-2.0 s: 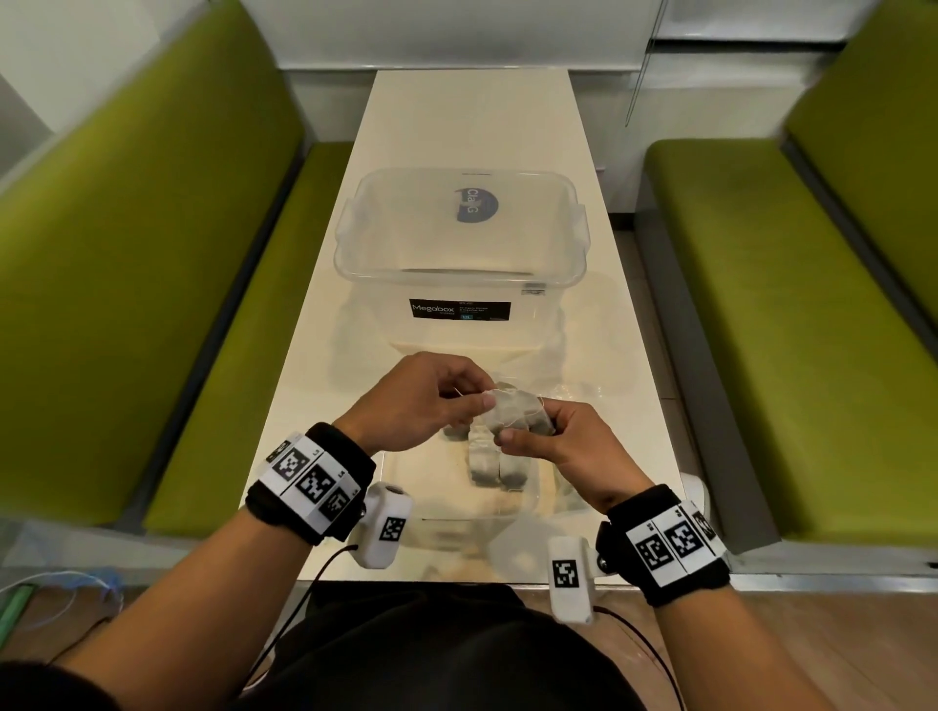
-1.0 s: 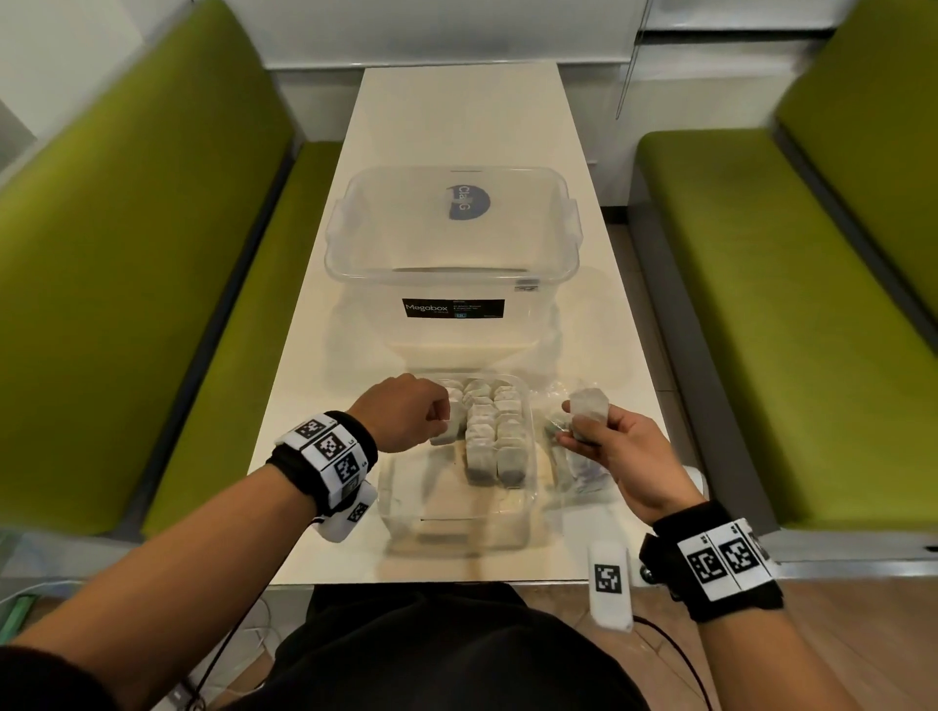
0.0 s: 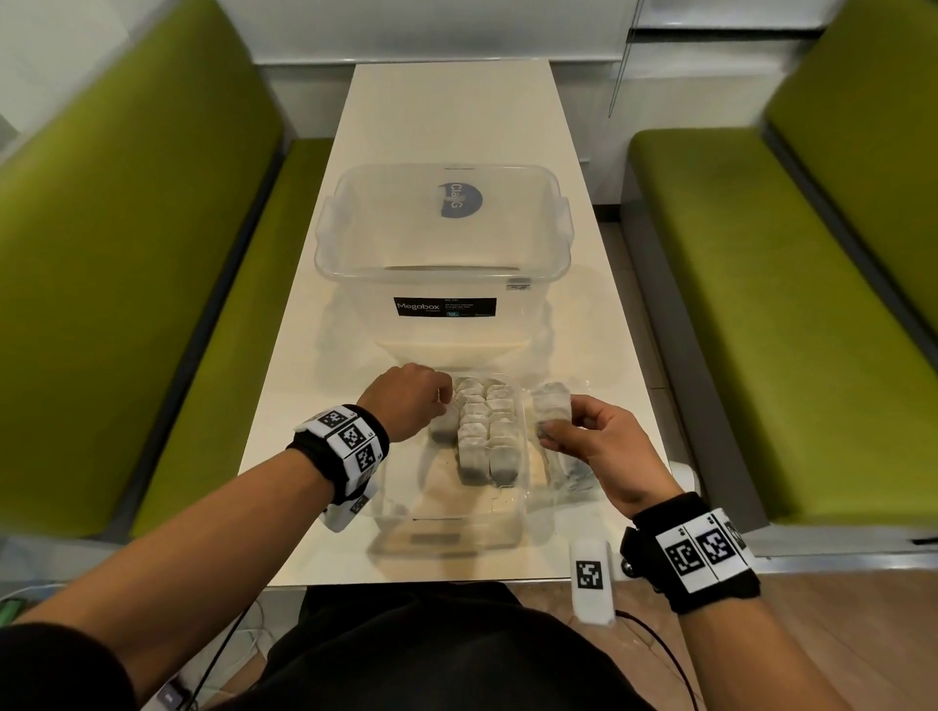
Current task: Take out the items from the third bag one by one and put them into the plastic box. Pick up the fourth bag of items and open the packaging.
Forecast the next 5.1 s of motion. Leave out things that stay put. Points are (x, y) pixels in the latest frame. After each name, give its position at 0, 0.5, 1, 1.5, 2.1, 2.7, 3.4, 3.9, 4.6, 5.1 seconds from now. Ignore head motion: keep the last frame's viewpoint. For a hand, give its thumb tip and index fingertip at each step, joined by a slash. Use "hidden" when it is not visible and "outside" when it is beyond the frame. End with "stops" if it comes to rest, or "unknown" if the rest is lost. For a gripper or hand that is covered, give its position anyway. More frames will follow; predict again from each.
clear plastic bag: (566, 463) (566, 463) (566, 463) (566, 463) (564, 435) (578, 419) (521, 424) (523, 433) (528, 424) (546, 417)
white tea bag: (553, 406) (517, 406) (490, 407) (440, 419) (442, 429) (444, 429) hidden hidden hidden (441, 440)
left hand: (440, 404)/(442, 401) (494, 386)/(492, 384) (491, 396)/(486, 394) (434, 415)/(429, 414) (441, 418)/(438, 418) (445, 412)/(438, 406) (496, 442)/(514, 399) (514, 444)/(501, 432) (474, 391)/(481, 385) (457, 384)/(464, 377)
right hand: (546, 429)/(541, 408) (520, 430)/(516, 402) (497, 435)/(493, 391) (560, 423)/(560, 403) (546, 459)/(596, 443) (562, 451)/(599, 430) (532, 467)/(544, 421) (523, 467)/(535, 426) (532, 454)/(552, 425) (546, 449)/(565, 423)

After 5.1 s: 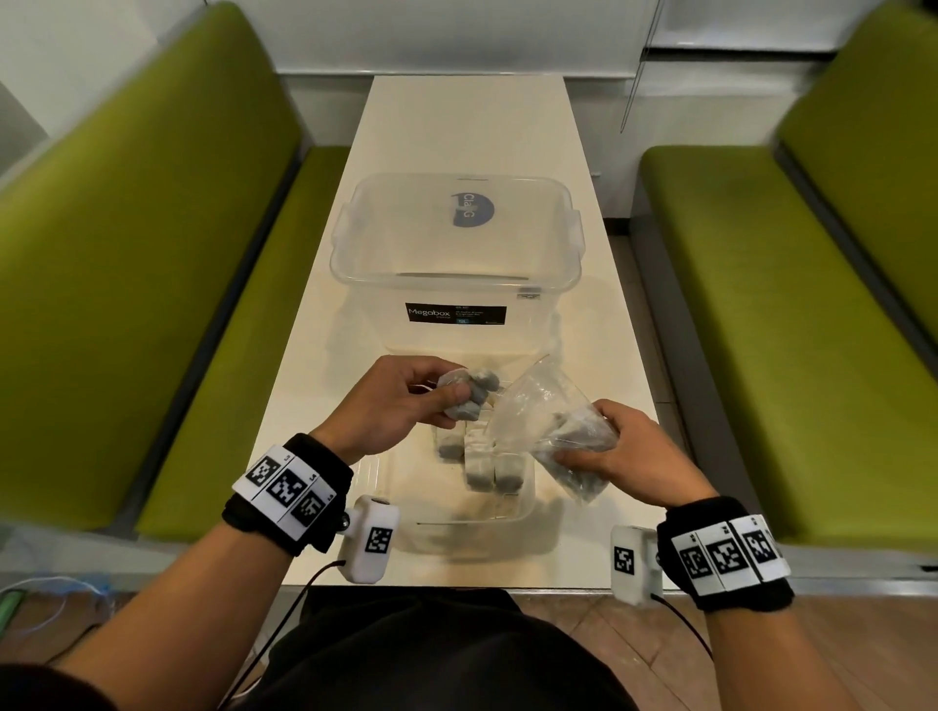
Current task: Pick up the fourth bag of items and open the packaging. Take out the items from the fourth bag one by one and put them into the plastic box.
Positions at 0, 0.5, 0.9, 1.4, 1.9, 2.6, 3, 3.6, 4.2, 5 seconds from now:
clear plastic bag: (554, 425) (587, 445) (569, 454) hidden hidden hidden hidden (565, 474) stops
white tea bag: (463, 393) (425, 366) (429, 396) (464, 415) (476, 410) (490, 419) (485, 420) (444, 432) (448, 445) (449, 452)
white tea bag: hidden hidden hidden hidden hidden hidden (519, 402) (542, 406) (544, 421) (513, 419)
white tea bag: hidden hidden hidden hidden hidden hidden (529, 397) (569, 403) (566, 411) (543, 415)
left hand: (467, 389)/(474, 383) (427, 362)/(436, 352) (431, 392)/(439, 384) (472, 412)/(474, 413) (467, 406)/(468, 407) (471, 417)/(469, 397) (465, 411)/(467, 396) (433, 421)/(433, 422) (446, 431)/(448, 429) (482, 381)/(478, 390)
right hand: (553, 457)/(571, 432) (577, 446)/(606, 449) (552, 436)/(604, 426) (439, 473)/(455, 364) (484, 422)/(468, 398) (482, 430)/(484, 399) (496, 405)/(487, 400) (550, 394)/(537, 399) (542, 405)/(529, 415) (518, 429)/(511, 422)

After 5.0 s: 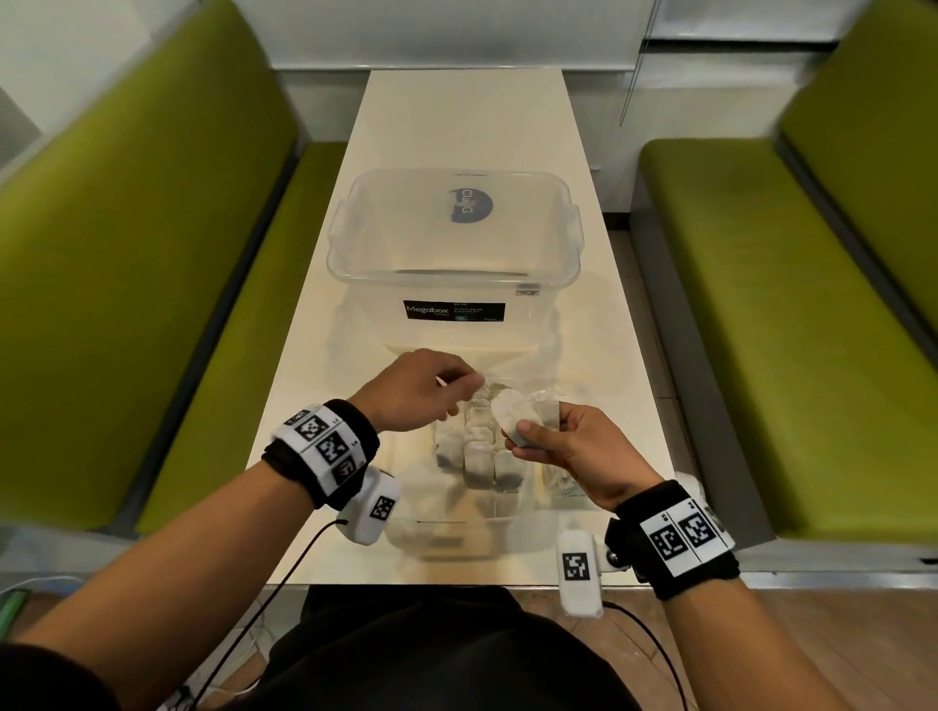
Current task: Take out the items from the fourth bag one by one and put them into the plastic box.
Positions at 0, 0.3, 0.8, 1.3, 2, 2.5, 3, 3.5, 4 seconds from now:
clear plastic bag: (564, 478) (564, 478) (564, 478) (564, 478) (564, 478) (564, 478) (564, 478) (566, 443) (575, 447)
white tea bag: (513, 416) (501, 414) (447, 443) (449, 460) (448, 460) (447, 463) hidden hidden hidden
white tea bag: (542, 412) (529, 414) (550, 421) (550, 414) (526, 424) (491, 430) (446, 460) (445, 473) (447, 469)
left hand: (481, 379)/(477, 388) (484, 405)/(486, 398) (443, 425)/(441, 423) (450, 446)/(449, 443) (454, 434)/(450, 429) (486, 418)/(486, 414) (443, 446)/(439, 445) (450, 456)/(447, 453) (450, 449)/(450, 442)
right hand: (518, 426)/(511, 420) (501, 434)/(494, 411) (538, 427)/(524, 418) (541, 418)/(527, 415) (520, 445)/(515, 424) (493, 454)/(493, 422) (576, 417)/(598, 396) (548, 473)/(589, 462) (572, 481)/(592, 456)

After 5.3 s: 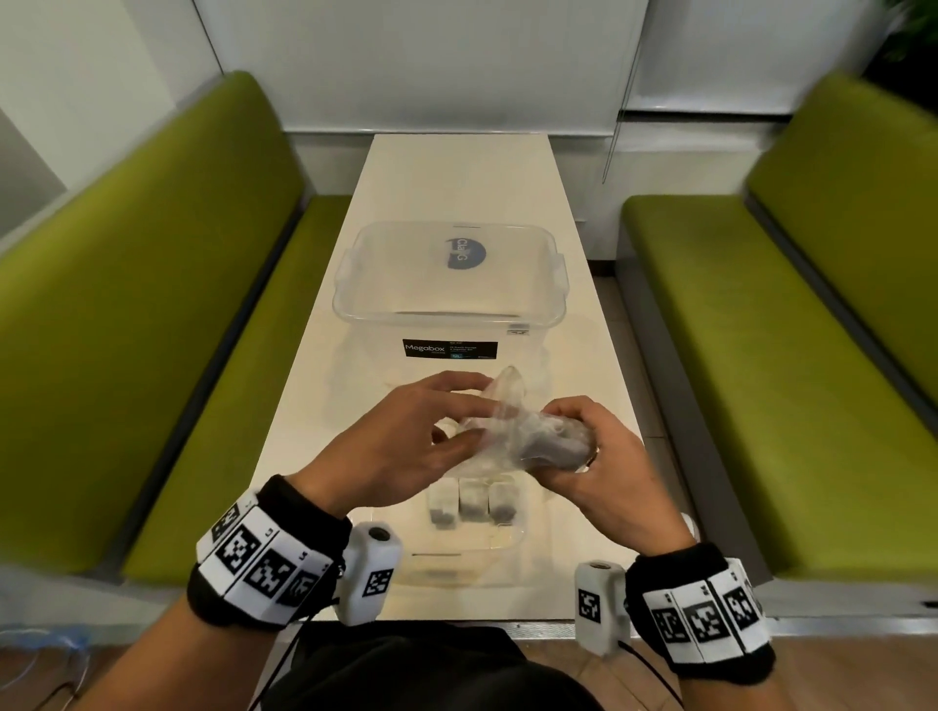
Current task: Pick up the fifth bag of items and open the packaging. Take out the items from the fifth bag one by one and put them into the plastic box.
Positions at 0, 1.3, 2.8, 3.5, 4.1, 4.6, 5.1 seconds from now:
clear plastic bag: (525, 431) (531, 425) (501, 419) stops
gray tea bag: hidden (459, 394) (461, 448) (442, 445) (430, 435) (371, 416) (405, 436)
gray tea bag: hidden hidden hidden hidden (454, 433) (521, 421) (527, 422)
gray tea bag: hidden hidden hidden hidden (466, 432) (533, 418) (540, 418)
left hand: (493, 432)/(523, 414) (440, 397)/(451, 389) (454, 444)/(453, 435) (425, 431)/(426, 423) (420, 417)/(424, 415) (372, 394)/(372, 397) (403, 422)/(403, 419)
right hand: (526, 472)/(542, 420) (537, 468)/(555, 444) (450, 453)/(418, 443) (436, 444)/(425, 437) (426, 458)/(428, 437) (511, 398)/(498, 409) (519, 398)/(505, 409)

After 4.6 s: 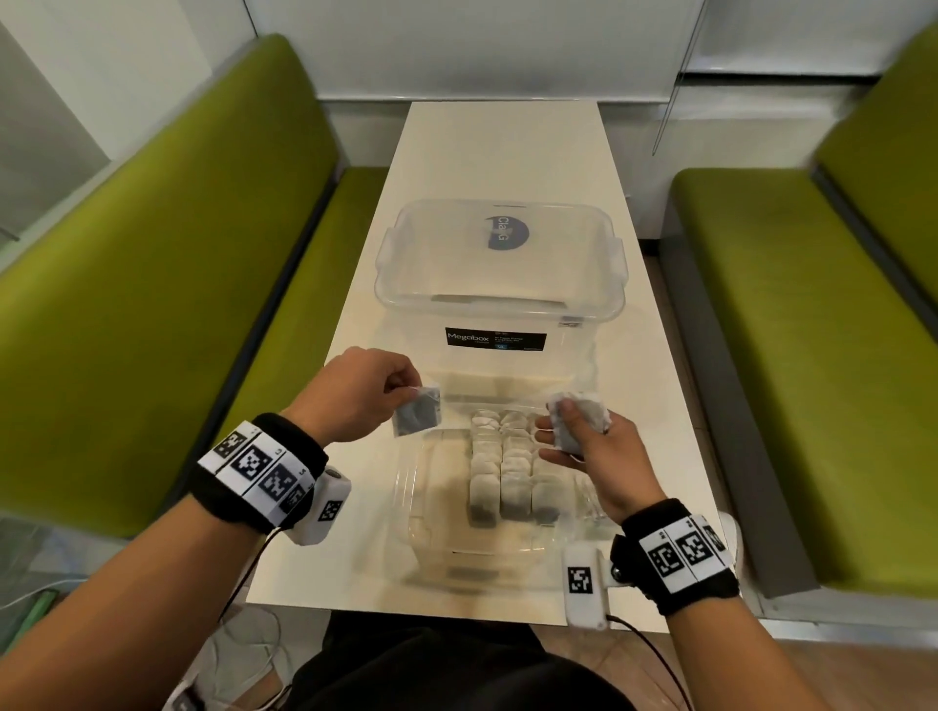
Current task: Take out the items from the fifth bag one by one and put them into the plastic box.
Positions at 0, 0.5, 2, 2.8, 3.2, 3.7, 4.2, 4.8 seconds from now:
gray tea bag: (416, 412) (447, 429) (442, 426) (442, 426) (442, 426) hidden hidden hidden
gray tea bag: (575, 424) (582, 426) (536, 438) (494, 423) (454, 397) (441, 431) stops
gray tea bag: (588, 421) (596, 421) (549, 433) (539, 424) (557, 424) (562, 422) (565, 424) (543, 432)
left hand: (418, 388)/(417, 391) (444, 415)/(445, 412) (471, 396)/(465, 376) (485, 403)/(485, 407) (449, 377)/(446, 377) (439, 418)/(436, 415) (436, 410)/(437, 413) (441, 406)/(434, 389)
right hand: (565, 399)/(549, 409) (574, 400)/(557, 410) (536, 432)/(512, 422) (500, 450)/(511, 407) (541, 416)/(528, 420) (561, 401)/(535, 415) (560, 402)/(537, 417) (547, 434)/(528, 436)

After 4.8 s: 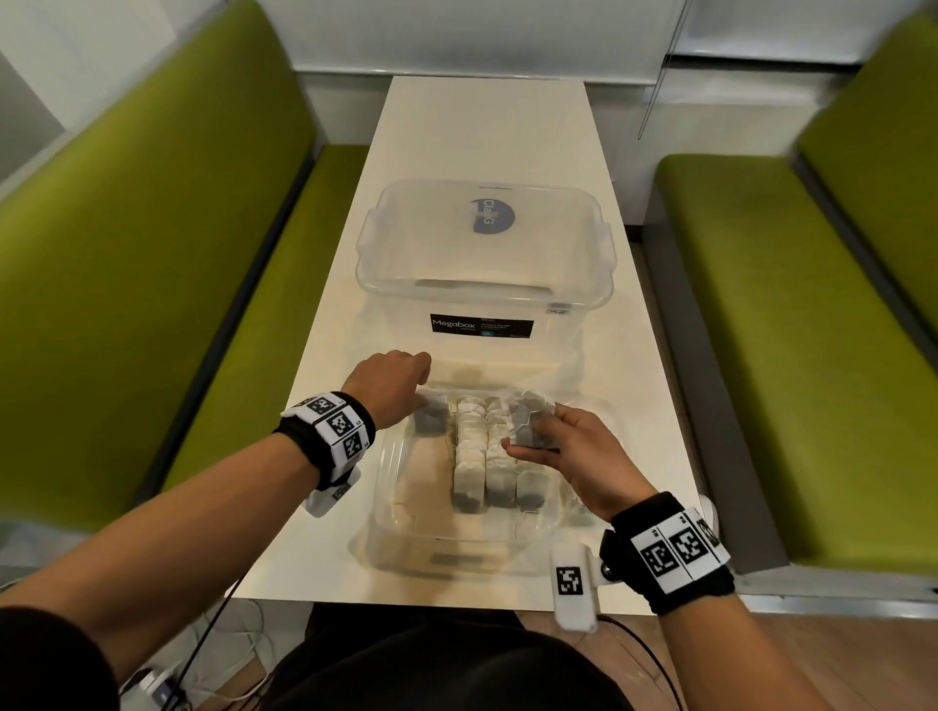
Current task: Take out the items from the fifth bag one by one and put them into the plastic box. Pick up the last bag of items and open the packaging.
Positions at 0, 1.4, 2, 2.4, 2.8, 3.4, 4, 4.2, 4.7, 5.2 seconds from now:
clear plastic bag: hidden (586, 468) (590, 456) (595, 456) (616, 421) (548, 406) (536, 425) (534, 425) (520, 417) (513, 419)
gray tea bag: (531, 421) (424, 409) (432, 420) (430, 422) (432, 424) hidden hidden hidden hidden hidden
left hand: (427, 394)/(419, 377) (419, 390)/(414, 390) (430, 408)/(418, 409) (425, 402)/(413, 398) (443, 398)/(433, 382) (511, 398)/(531, 385) (526, 440)/(505, 436) (521, 435)/(508, 432) (518, 402)/(496, 423) (509, 415)/(511, 420)
right hand: (535, 422)/(516, 425) (595, 419)/(604, 401) (583, 473)/(616, 467) (594, 470)/(613, 463) (606, 437)/(626, 423) (552, 426)/(559, 398) (555, 462)/(568, 390) (556, 462)/(562, 391) (552, 456)/(556, 400) (560, 444)/(560, 401)

